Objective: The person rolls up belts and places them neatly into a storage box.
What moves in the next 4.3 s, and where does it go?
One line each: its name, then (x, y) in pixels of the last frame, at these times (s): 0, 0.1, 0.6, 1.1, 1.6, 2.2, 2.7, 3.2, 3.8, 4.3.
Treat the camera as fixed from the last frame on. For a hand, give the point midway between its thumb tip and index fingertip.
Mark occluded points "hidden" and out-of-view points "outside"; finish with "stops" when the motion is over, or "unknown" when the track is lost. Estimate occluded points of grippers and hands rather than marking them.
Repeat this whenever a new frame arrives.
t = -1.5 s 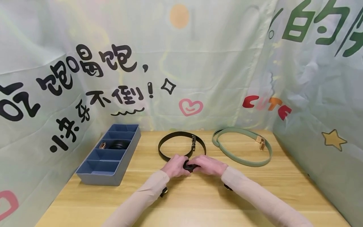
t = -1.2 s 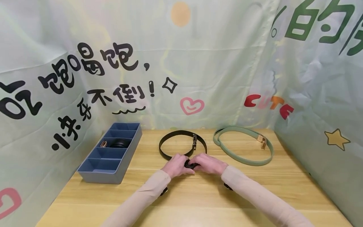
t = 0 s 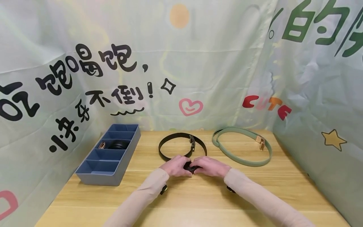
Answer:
black belt with dark metal buckle: (189, 154) (189, 154) (190, 154) (187, 155) (186, 156) (192, 160) (191, 162) stops
left hand: (195, 172) (195, 173) (197, 171) (181, 158) (172, 149) (164, 157) (161, 150) (192, 163) (195, 175) (195, 175)
right hand: (194, 173) (194, 173) (195, 172) (197, 171) (202, 170) (201, 172) (198, 176) stops

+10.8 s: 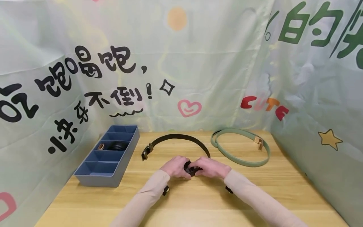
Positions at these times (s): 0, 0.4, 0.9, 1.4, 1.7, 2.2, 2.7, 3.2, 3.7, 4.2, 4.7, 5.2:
left hand: (193, 175) (194, 174) (195, 174) (194, 173) (194, 175) (195, 174) (194, 175) (192, 163) (191, 168) (193, 175) stops

